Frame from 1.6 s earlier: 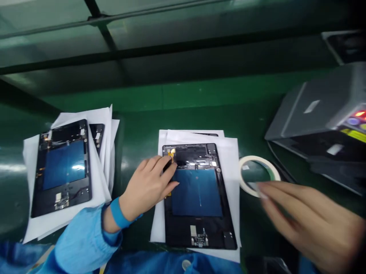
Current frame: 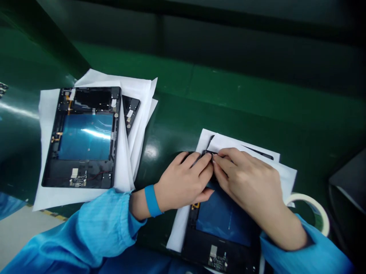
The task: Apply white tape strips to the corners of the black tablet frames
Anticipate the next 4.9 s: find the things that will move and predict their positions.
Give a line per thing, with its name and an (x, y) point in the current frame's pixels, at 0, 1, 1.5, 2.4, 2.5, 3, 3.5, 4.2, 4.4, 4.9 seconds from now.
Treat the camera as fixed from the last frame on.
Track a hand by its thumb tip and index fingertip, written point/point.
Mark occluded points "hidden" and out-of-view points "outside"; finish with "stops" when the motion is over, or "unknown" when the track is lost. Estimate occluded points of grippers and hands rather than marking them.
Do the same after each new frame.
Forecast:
white tape strip: outside outside outside (287, 201) (288, 200) (285, 199) (282, 200) (295, 201) (293, 200) (292, 200)
left hand: (212, 187)/(212, 165) (211, 180)/(218, 157) (214, 174)/(223, 156) (257, 174)/(248, 175) (262, 172)/(252, 173) (270, 183)/(256, 181) (260, 179)/(253, 177) (263, 184)/(255, 184) (266, 185)/(254, 184) (261, 170)/(250, 168)
right hand: (216, 161)/(216, 160) outside outside (273, 196)/(270, 182) (273, 196)/(271, 182) (271, 194)/(269, 180) (270, 194)/(267, 179) (281, 196)/(277, 181) (279, 196)/(274, 181) (279, 196)/(273, 183)

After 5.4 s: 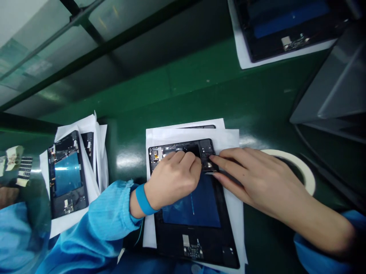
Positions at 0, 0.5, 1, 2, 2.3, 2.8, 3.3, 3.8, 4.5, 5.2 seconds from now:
white tape strip: (210, 174) (210, 174) (211, 172) (212, 173) (211, 175) (211, 178) (214, 176) (214, 178) (213, 185) (212, 191)
left hand: (197, 164)/(195, 165) (196, 163)/(195, 167) (205, 166)/(200, 168) (207, 169)/(205, 170) (209, 169)/(207, 168) (204, 166)/(202, 167) (209, 169)/(206, 170) (214, 171)/(215, 171) (208, 167)/(207, 169) (203, 175)/(202, 171)
right hand: (217, 171)/(213, 160) (217, 172)/(213, 159) (218, 169)/(215, 157) (217, 170)/(210, 156) (216, 172)/(209, 156) (216, 174)/(211, 159) (220, 172)/(214, 157) (221, 172)/(214, 158) (220, 178)/(213, 161) (217, 184)/(211, 165)

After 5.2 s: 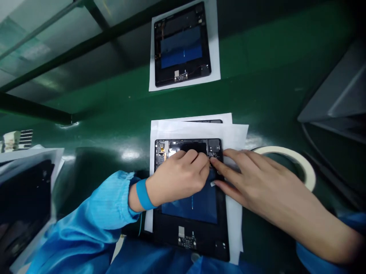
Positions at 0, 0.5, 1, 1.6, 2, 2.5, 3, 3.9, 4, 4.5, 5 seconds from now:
black tablet frame on white sheet: (190, 199) (190, 199) (190, 199) (190, 199) (190, 199) (190, 199) (190, 199) (188, 199) (189, 199) (183, 207) (106, 170)
white tape strip: (213, 183) (224, 152) (219, 158) (219, 156) (218, 157) (219, 158) (218, 157) hidden hidden hidden (104, 137)
left hand: (205, 168)/(204, 164) (203, 169)/(203, 164) (200, 169)/(200, 168) (201, 168)/(203, 164) (200, 168)/(202, 165) (201, 169)/(203, 165) (201, 168)/(203, 164) (157, 133)/(159, 130) (159, 134)/(160, 137) (152, 153)/(161, 155) (71, 145)/(74, 143)
right hand: (219, 177)/(214, 158) (224, 155)/(222, 144) (219, 159)/(216, 154) (219, 162)/(214, 155) (221, 163)/(215, 158) (221, 163)/(215, 157) (220, 165)/(214, 157) (213, 175)/(211, 159) (213, 175)/(210, 160) (212, 177)/(207, 162) (133, 141)/(138, 130)

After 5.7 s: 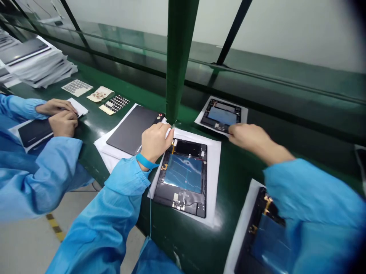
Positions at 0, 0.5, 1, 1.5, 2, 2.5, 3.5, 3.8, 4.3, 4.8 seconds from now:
black tablet frame on white sheet: (184, 175) (188, 163) stops
black tablet frame on white sheet: (222, 116) (241, 159) (288, 262) (290, 265) stops
white tape strip: hidden hidden hidden hidden outside outside outside outside (358, 243) (346, 241)

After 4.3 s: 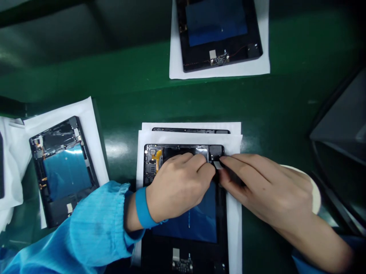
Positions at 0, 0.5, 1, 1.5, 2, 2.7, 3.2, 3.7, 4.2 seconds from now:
white tape strip: outside outside outside outside (267, 208) (166, 155) (160, 156) (155, 158) (152, 160)
left hand: (210, 172)/(204, 178) (210, 171)/(203, 178) (208, 170)/(204, 177) (209, 164)/(205, 170) (152, 188)/(151, 172) (156, 187)/(156, 164) stops
right hand: (223, 167)/(224, 162) (221, 167)/(220, 163) (218, 177)/(213, 163) unknown

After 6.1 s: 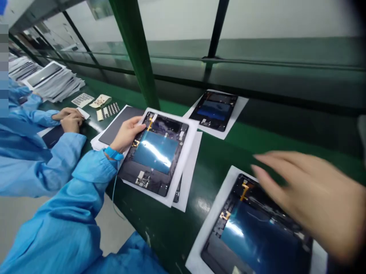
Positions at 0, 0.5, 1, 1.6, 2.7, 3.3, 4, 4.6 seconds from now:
black tablet frame on white sheet: (155, 153) (162, 147) stops
black tablet frame on white sheet: (214, 110) (206, 107) (277, 238) (278, 256) stops
left hand: (152, 124)/(151, 119) (177, 175)/(182, 171) (249, 233)/(249, 218) (241, 234)/(229, 222) (332, 238)/(310, 235) (318, 243)/(320, 233) (315, 243)/(319, 235) (315, 242)/(316, 234)
right hand: (234, 154)/(239, 144) (210, 127)/(214, 123) outside unknown

